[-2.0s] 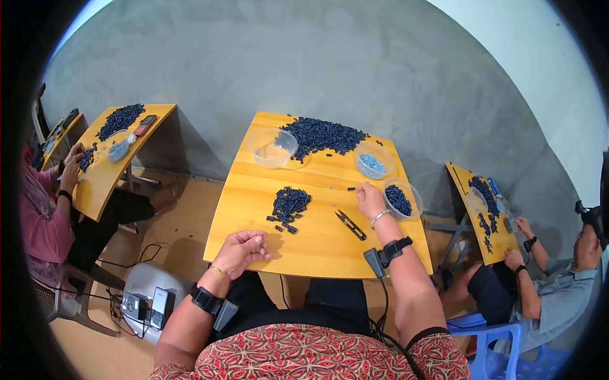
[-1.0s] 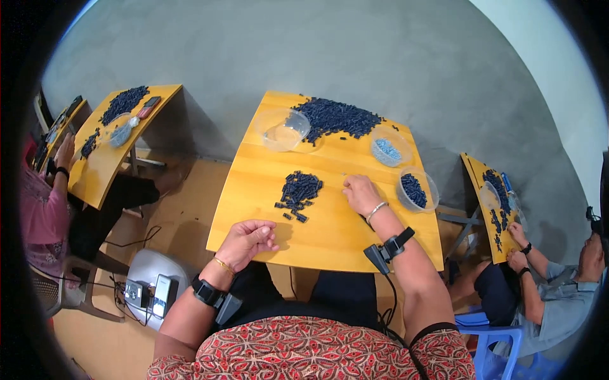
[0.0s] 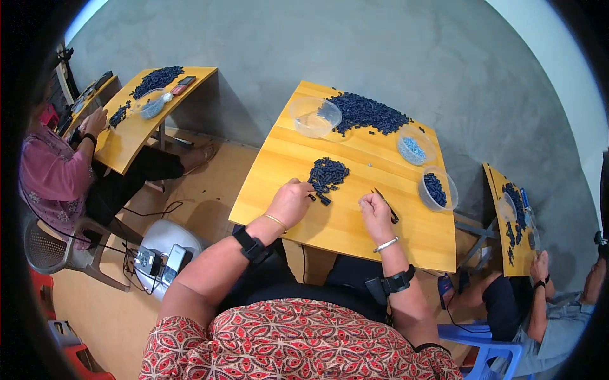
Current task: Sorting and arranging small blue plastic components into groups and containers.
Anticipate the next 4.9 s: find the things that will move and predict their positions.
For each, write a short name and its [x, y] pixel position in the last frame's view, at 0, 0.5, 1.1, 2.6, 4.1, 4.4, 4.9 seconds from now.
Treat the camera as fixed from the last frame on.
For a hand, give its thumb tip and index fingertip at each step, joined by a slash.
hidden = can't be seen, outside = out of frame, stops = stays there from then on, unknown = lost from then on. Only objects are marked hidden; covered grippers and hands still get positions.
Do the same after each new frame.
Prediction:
small dark blue plastic piece: [312, 198] [328, 204] [364, 222] [369, 241] [362, 244] [360, 238] [353, 234]
tiny pale plastic insert: hidden [369, 211] [390, 229] [393, 234] [369, 243] [371, 241] [376, 236]
left hand: [307, 198]/[310, 193] [322, 210]/[322, 206] [355, 227]/[367, 218] [359, 242]/[373, 239] [350, 242]/[366, 241] [348, 234]/[363, 234] [343, 234]/[357, 232]
right hand: [362, 205]/[363, 204] [370, 217]/[367, 210] [389, 234]/[385, 225] [402, 239]/[398, 231] [375, 243]/[371, 238] [371, 241]/[367, 236] [377, 231]/[375, 228]

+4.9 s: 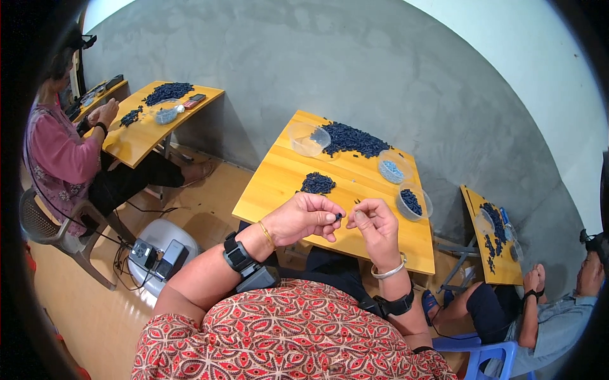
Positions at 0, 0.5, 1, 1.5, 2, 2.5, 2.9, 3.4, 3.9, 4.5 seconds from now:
small dark blue plastic piece: [339, 217] [341, 217] [338, 213] [341, 213] [339, 214] [336, 206] [336, 205] [324, 211] [310, 216] [302, 210]
left hand: [330, 216]/[341, 216] [333, 218]/[343, 216] [329, 212]/[340, 211] [330, 210]/[340, 215] [330, 209]/[337, 216] [326, 201]/[332, 209] [327, 201]/[335, 207] [319, 208]/[326, 213] [304, 217]/[308, 220] [296, 210]/[300, 212]
right hand: [357, 214]/[356, 213] [365, 213]/[359, 208] [354, 218]/[356, 212] [349, 213]/[351, 211] [346, 215]/[349, 214] [343, 214]/[341, 206] [349, 213]/[346, 205] [336, 227]/[330, 214] [318, 232]/[314, 219] [362, 196]/[362, 195]

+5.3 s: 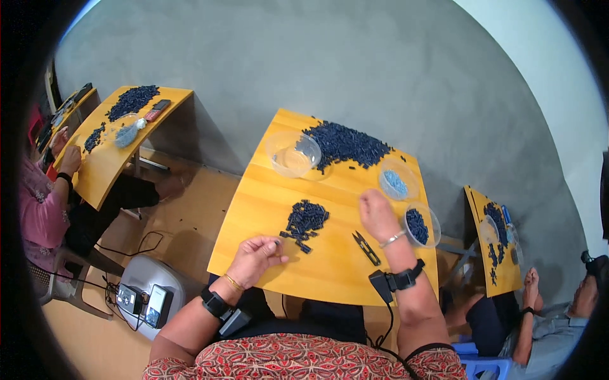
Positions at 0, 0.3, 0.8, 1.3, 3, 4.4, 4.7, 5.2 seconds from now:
small dark blue plastic piece: [277, 243] [269, 237] [275, 241] [281, 243] [325, 276] [264, 255] [263, 255] [278, 262]
small dark blue plastic sleeve: hidden hidden hidden hidden hidden hidden [321, 242] [318, 257]
left hand: [273, 248]/[280, 248] [266, 239]/[273, 239] [269, 243]/[276, 244] [275, 245]/[280, 247] [317, 275]/[324, 277] [257, 258]/[264, 260] [256, 258]/[263, 259] [271, 266]/[278, 265]
right hand: [361, 204]/[363, 202] [361, 224]/[360, 220] [330, 247]/[331, 239] [324, 251]/[325, 248] [333, 284]/[335, 284] [316, 234]/[315, 232] [326, 243]/[324, 239] [316, 244]/[320, 240]

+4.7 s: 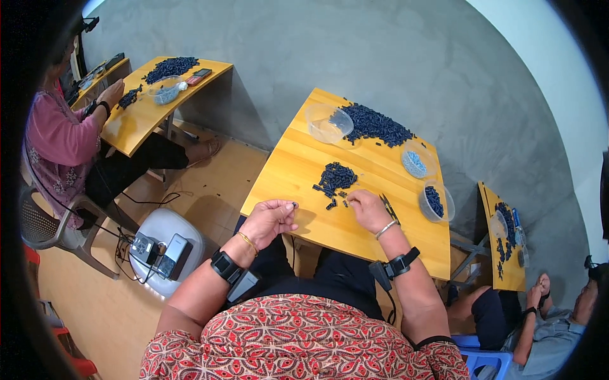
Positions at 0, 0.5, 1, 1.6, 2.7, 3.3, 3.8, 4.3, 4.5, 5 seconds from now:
small dark blue plastic piece: [295, 204] [311, 206] [328, 218] [332, 220] [327, 218] [332, 222] stops
small dark blue plastic sleeve: [345, 203] [346, 208] [346, 217] [341, 221] [331, 217] [337, 224] stops
left hand: [288, 207]/[294, 209] [304, 209]/[311, 209] [319, 220]/[328, 217] [325, 224]/[333, 220] [320, 221]/[325, 220] [324, 222]/[331, 221] [324, 222]/[333, 217] [327, 224]/[333, 217] [326, 224]/[332, 218] [326, 218]/[336, 217]
right hand: [350, 205]/[349, 201] [341, 206]/[344, 203] [354, 219]/[350, 214] [346, 223]/[344, 218] [335, 221]/[331, 217] [342, 227]/[344, 224] stops

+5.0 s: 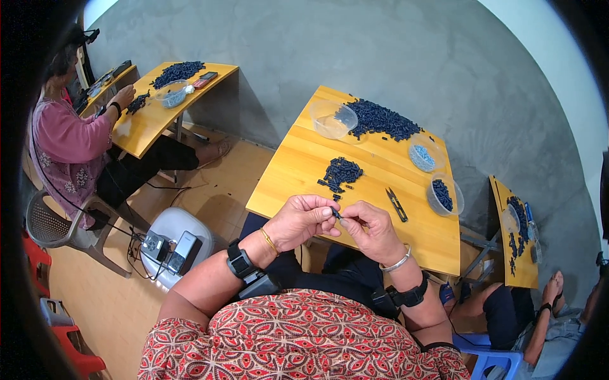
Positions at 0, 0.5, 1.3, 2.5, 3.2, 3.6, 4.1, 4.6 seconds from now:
small dark blue plastic piece: [334, 212] [339, 215] hidden hidden hidden [339, 202] [345, 206] [349, 212]
small dark blue plastic sleeve: [338, 216] [341, 218] hidden hidden hidden hidden [348, 209] [355, 214]
left hand: [327, 210]/[338, 210] [333, 214]/[339, 213] [335, 222]/[337, 216] [332, 222]/[330, 222] [329, 223]/[327, 224] [336, 204]/[335, 211] [338, 205]/[343, 208] [342, 211]/[349, 209]
right hand: [343, 224]/[343, 219] [344, 221]/[342, 218] [344, 216]/[344, 217] [336, 205]/[336, 207] [338, 206]/[337, 208] [355, 206]/[356, 203] [349, 215]/[354, 208] [359, 220]/[363, 216]

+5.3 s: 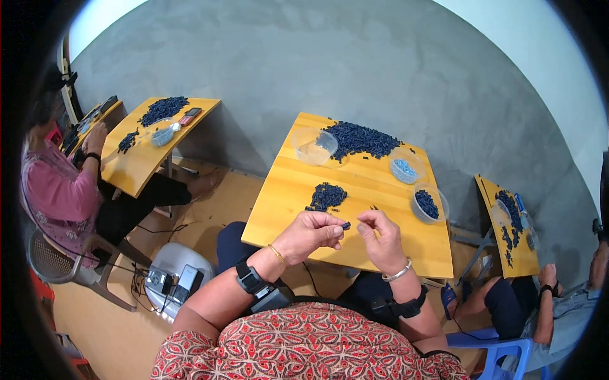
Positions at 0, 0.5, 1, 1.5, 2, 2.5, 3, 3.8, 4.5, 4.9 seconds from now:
black thread snips: [385, 223] [386, 223] [381, 226] [393, 235] [376, 251] [370, 250] [368, 252] [373, 253] [367, 252] [361, 252]
small dark blue plastic piece: [345, 226] [339, 204] [339, 204] [335, 230] [344, 233] [352, 234] [352, 237] [348, 235] [343, 234] [342, 238]
small dark blue plastic sleeve: [348, 224] [342, 201] [341, 200] [338, 226] [347, 228] [355, 231] [355, 234] [354, 235] [351, 232] [348, 236]
left hand: [338, 230]/[344, 228] [331, 205]/[340, 206] [332, 204]/[341, 207] [326, 232]/[338, 233] [333, 232]/[346, 233] [340, 235]/[351, 233] [340, 239]/[350, 236] [344, 243]/[348, 233] [343, 241]/[343, 231] [339, 242]/[340, 238]
right hand: [358, 227]/[361, 223] [388, 234]/[394, 227] [383, 236]/[389, 230] [392, 245]/[394, 230] [367, 257]/[368, 241] [368, 255]/[364, 235] [371, 259]/[363, 236] [368, 260]/[365, 240] [363, 258]/[358, 238] [358, 260]/[353, 231]

